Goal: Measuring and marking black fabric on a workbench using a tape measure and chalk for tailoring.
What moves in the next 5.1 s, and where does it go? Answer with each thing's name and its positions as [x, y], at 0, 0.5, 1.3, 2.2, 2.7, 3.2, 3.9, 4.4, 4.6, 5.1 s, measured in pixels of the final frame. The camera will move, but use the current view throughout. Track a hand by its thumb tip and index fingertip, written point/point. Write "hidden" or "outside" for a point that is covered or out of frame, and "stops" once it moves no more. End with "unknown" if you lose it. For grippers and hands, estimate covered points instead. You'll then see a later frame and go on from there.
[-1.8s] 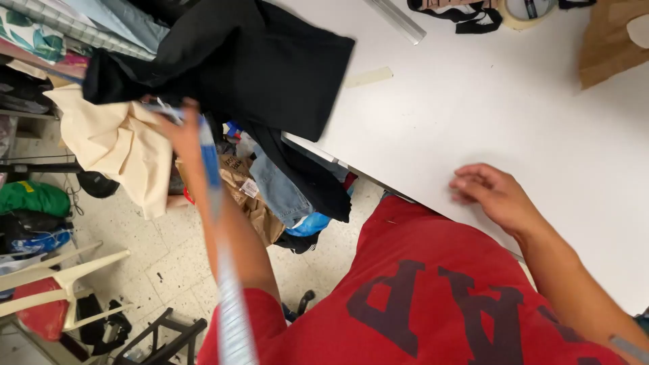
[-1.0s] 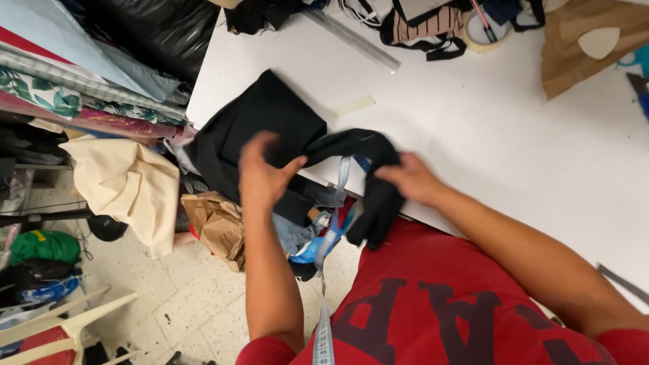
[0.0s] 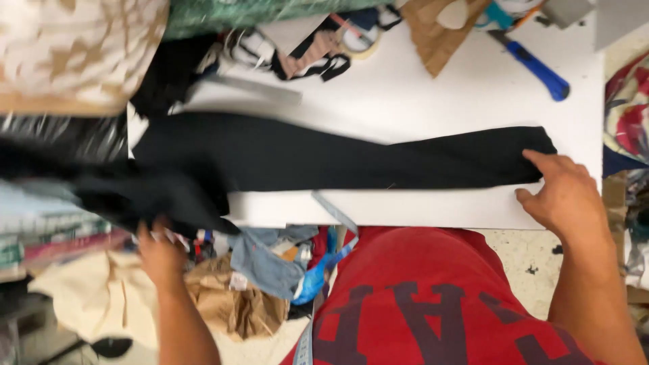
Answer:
black trousers: [274, 157] [287, 156] [302, 168] [340, 175] [323, 177] [313, 172] stops
left hand: [175, 238]/[161, 216] [357, 164]/[363, 135] [448, 169]/[452, 167] [332, 169]/[322, 169] [315, 152]/[320, 145] [450, 151]/[457, 123] [467, 163]/[466, 128] [470, 169]/[466, 130] stops
right hand: [522, 194]/[528, 152] [544, 167]/[531, 158] [539, 130]/[528, 136] [638, 135]/[626, 127] [518, 126]/[518, 126] [445, 175]/[443, 165] [493, 175]/[485, 169] [503, 187]/[494, 175] [501, 183]/[501, 189] [495, 176]/[505, 170]

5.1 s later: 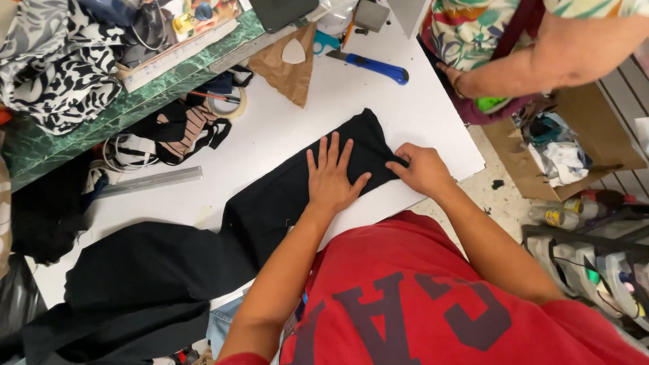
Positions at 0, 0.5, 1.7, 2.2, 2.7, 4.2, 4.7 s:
black trousers: [238, 243] [233, 238] [245, 236] [234, 244] [222, 245] [214, 243] [277, 232]
left hand: [369, 174]/[351, 142] [382, 135]/[380, 129] [395, 126]/[380, 102] [342, 149]/[336, 148] [347, 152]/[336, 141] [328, 159]/[323, 157] [319, 143]/[315, 145]
right hand: [391, 168]/[397, 158] [370, 150]/[384, 110] [424, 148]/[437, 127] [382, 222]/[386, 225] [340, 212]/[352, 220] [346, 203]/[342, 200] [355, 216]/[351, 219]

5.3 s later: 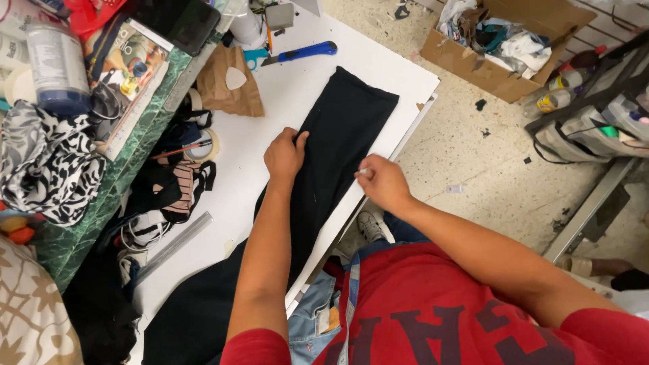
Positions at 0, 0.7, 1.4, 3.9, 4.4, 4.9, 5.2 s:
black trousers: [304, 223] [296, 223] [270, 271] hidden [234, 304] [128, 328] [237, 286]
left hand: [305, 133]/[296, 138] [292, 144]/[285, 146] [281, 238]/[256, 239] outside outside outside [246, 362]/[245, 357]
right hand: [360, 177]/[363, 169] [334, 201]/[343, 198] [353, 163]/[343, 134] unknown

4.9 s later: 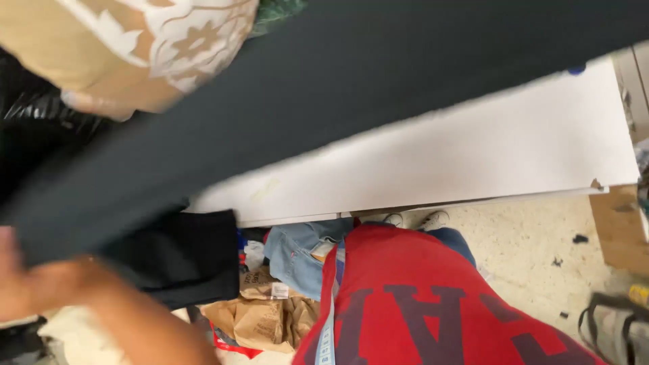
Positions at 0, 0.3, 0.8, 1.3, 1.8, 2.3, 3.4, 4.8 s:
black trousers: [274, 106] [310, 165] [312, 166] [320, 175] [317, 181] [308, 178] [329, 177] [337, 176]
left hand: [67, 225]/[82, 231] [266, 216]/[269, 213] [362, 171]/[358, 152] [351, 195]/[348, 173] [402, 198]/[394, 182] [471, 195]/[472, 176] [491, 197]/[499, 181] [523, 184]/[526, 172]
right hand: [601, 89]/[577, 43] [548, 168]/[531, 140] [433, 144]/[435, 124] [510, 111]/[520, 112] [449, 128]/[450, 113] [400, 124]/[406, 121] [457, 118]/[458, 120] [507, 104]/[506, 99]

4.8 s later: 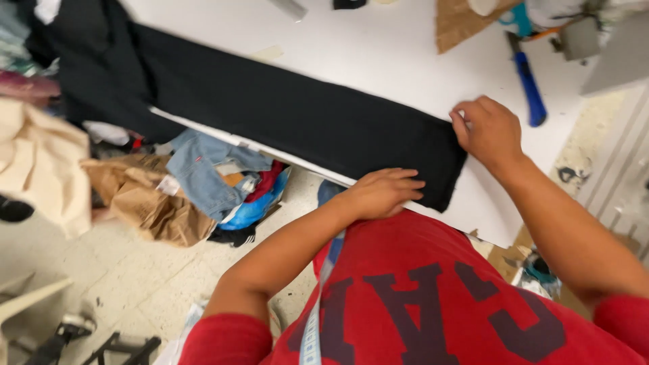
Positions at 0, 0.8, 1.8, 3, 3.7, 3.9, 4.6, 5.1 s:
black trousers: [253, 101] [462, 206] stops
blue and white tape measure: [322, 284] [322, 284] [322, 284] [467, 253] [547, 231] [565, 229] [547, 203] [549, 206]
left hand: [412, 202]/[423, 194] [403, 139]/[397, 99] [325, 213]/[342, 200] [412, 210]/[411, 199] [523, 216]/[527, 208] [528, 206]/[519, 192] [503, 175]/[465, 162] [500, 173]/[459, 163]
right hand: [449, 120]/[452, 114] [431, 160]/[443, 123] [433, 159]/[465, 124] [449, 177]/[449, 179] [464, 153]/[471, 156] [465, 155]/[480, 154] [459, 156]/[471, 150] [457, 155]/[470, 148]

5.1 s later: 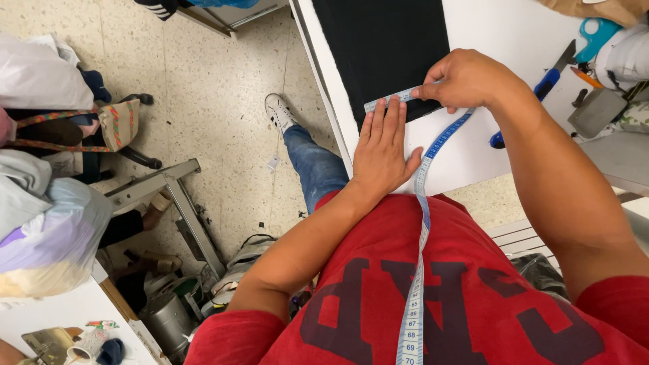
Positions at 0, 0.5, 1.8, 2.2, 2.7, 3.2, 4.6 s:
blue and white tape measure: [423, 203] [438, 201] [424, 152] [424, 149] [422, 163] [430, 164] [408, 183]
left hand: [422, 147]/[405, 104] [420, 149]/[402, 103] [416, 150]/[397, 100] [413, 152]/[395, 101] [401, 163]/[401, 112] [401, 163]/[403, 115] [404, 158]/[405, 114]
right hand: [412, 90]/[426, 100] [453, 76]/[458, 83] [463, 73]/[466, 70] [465, 75]/[468, 72] [460, 72]/[465, 68] [452, 71]/[461, 66] [445, 72]/[459, 70]

